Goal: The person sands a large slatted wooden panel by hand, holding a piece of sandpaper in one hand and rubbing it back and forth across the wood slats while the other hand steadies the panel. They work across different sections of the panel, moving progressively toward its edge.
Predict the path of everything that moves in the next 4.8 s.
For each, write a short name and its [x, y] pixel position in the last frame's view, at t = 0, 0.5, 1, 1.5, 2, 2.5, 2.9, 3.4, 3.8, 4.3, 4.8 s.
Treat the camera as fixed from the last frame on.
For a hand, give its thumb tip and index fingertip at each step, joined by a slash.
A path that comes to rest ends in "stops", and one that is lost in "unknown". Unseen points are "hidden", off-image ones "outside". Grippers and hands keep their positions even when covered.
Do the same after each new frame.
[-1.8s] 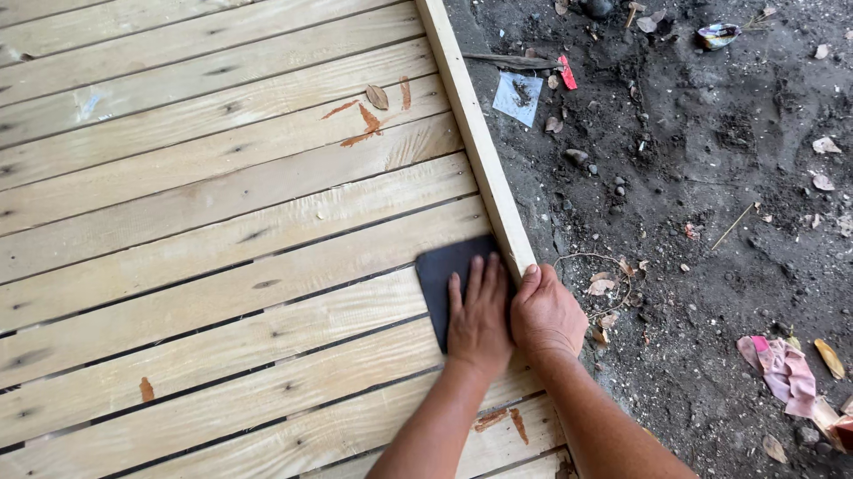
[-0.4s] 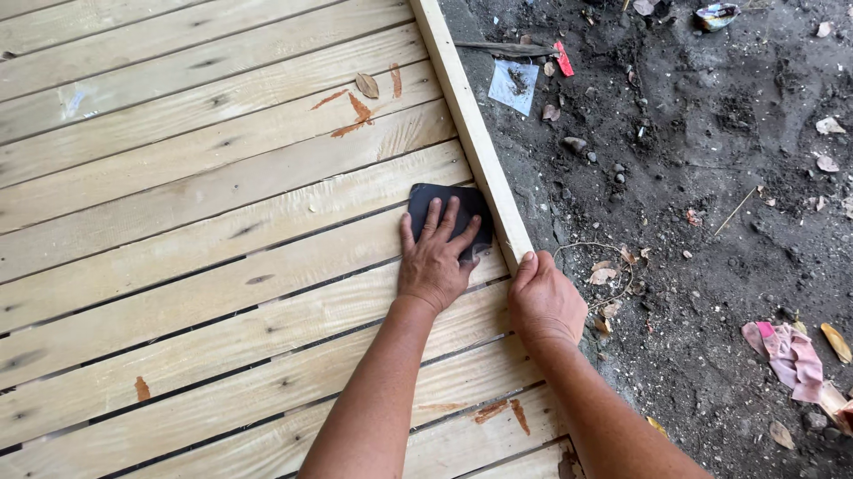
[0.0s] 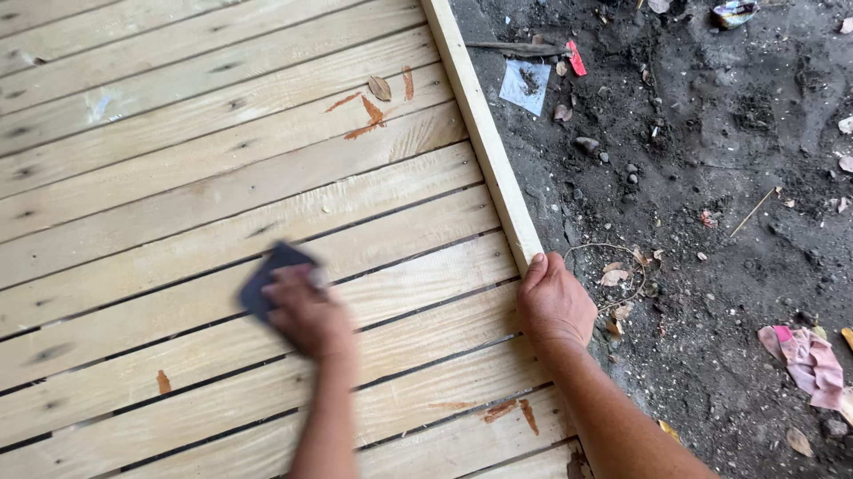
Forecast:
dark sandpaper sheet: [283, 293] [241, 337] [299, 310] [403, 291] [369, 301] [170, 376] [231, 309] [246, 274] [259, 344] [234, 364] [218, 388]
left hand: [334, 276]/[311, 245] [295, 314]/[285, 289] [323, 310]/[325, 288] [418, 318]/[424, 278] [376, 315]/[376, 271] [225, 372]/[199, 338] [271, 335]/[255, 290] [281, 297]/[268, 255] [285, 368]/[281, 318] [265, 388]/[253, 339] [266, 420]/[237, 368]
right hand: [540, 254]/[541, 273] [545, 251]/[548, 266] [553, 244]/[556, 263] [550, 234]/[582, 200] [517, 247]/[545, 204] [384, 340]/[421, 299] [395, 341]/[433, 301] stops

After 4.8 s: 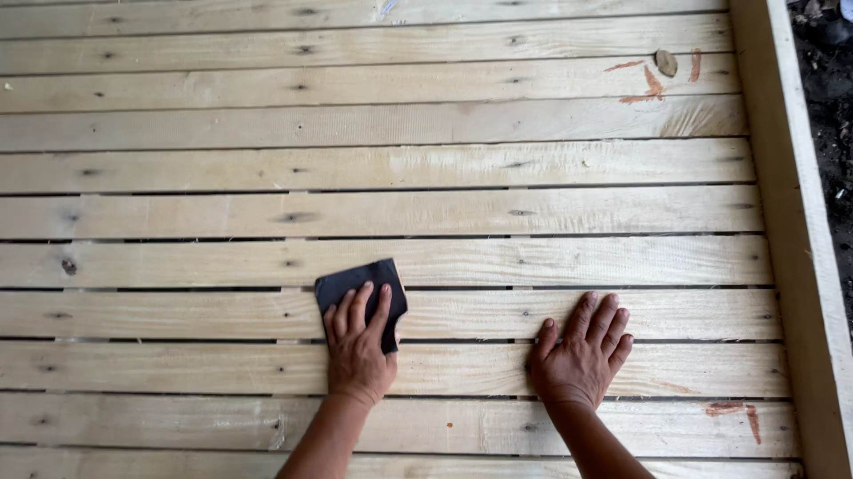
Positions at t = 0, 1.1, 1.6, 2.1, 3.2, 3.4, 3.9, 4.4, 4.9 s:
dark sandpaper sheet: [361, 306] [365, 313] [321, 312] [305, 302] [300, 295] [319, 313] [285, 305] [265, 223] [274, 215]
left hand: [393, 350]/[385, 293] [375, 331]/[389, 278] [340, 338]/[347, 283] [321, 326]/[329, 271] [313, 322]/[328, 272] [330, 333]/[349, 286] [296, 324]/[309, 284] [280, 248]/[280, 239] [278, 248]/[284, 254]
right hand: [549, 319]/[596, 293] [476, 309]/[519, 284] [416, 303]/[469, 285] [427, 308]/[481, 289] [437, 309]/[490, 289] [437, 309]/[487, 286] [436, 309]/[486, 286] [438, 311]/[489, 288] [437, 316]/[487, 292]

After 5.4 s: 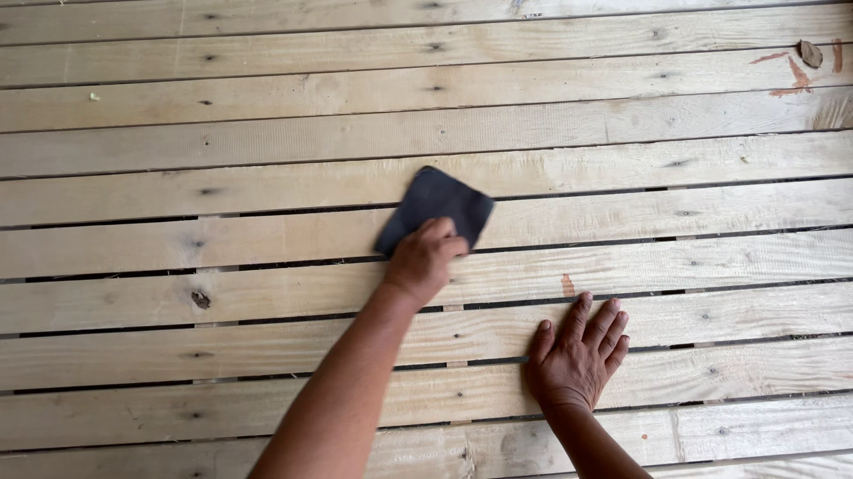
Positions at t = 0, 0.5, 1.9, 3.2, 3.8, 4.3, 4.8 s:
dark sandpaper sheet: [435, 217] [441, 219] [341, 226] [467, 277] [473, 292] [409, 319] [375, 275]
left hand: [440, 251]/[452, 254] [449, 249]/[459, 254] [356, 257]/[366, 261] [463, 298]/[479, 258] [468, 316]/[490, 277] [417, 348]/[416, 299] [407, 287]/[408, 248]
right hand: [545, 320]/[592, 294] [544, 322]/[592, 294] [544, 321]/[591, 293] [545, 317]/[593, 290] [548, 313]/[595, 285] [548, 306]/[594, 279] [555, 302]/[601, 276]

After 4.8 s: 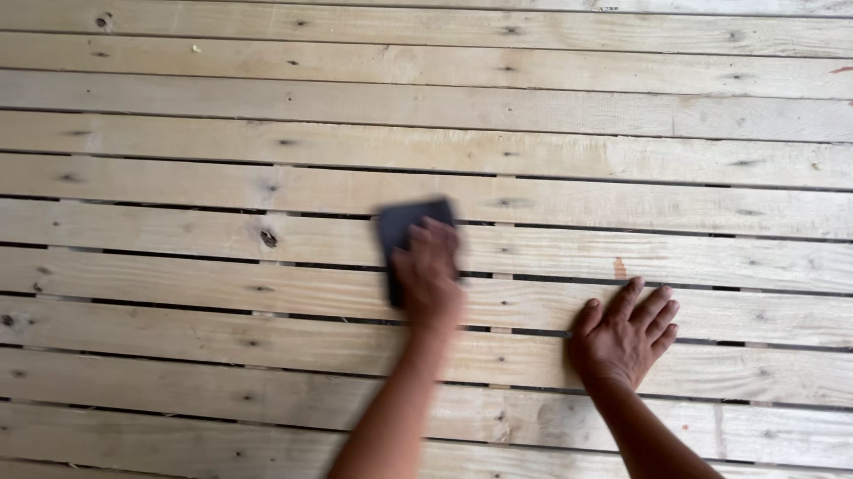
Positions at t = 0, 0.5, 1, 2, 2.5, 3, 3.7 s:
dark sandpaper sheet: [418, 250] [290, 263] [221, 253] [364, 300] [438, 284] [425, 273] [338, 262]
left hand: [447, 266]/[454, 228] [344, 265]/[333, 221] [268, 254]/[261, 215] [369, 316]/[396, 300] [438, 308]/[461, 271] [435, 296]/[450, 248] [372, 291]/[369, 239]
right hand: [594, 299]/[644, 279] [542, 294]/[588, 273] [470, 307]/[511, 279] [491, 318]/[506, 280] [485, 317]/[498, 280] [523, 326]/[558, 300] [518, 326]/[552, 300]

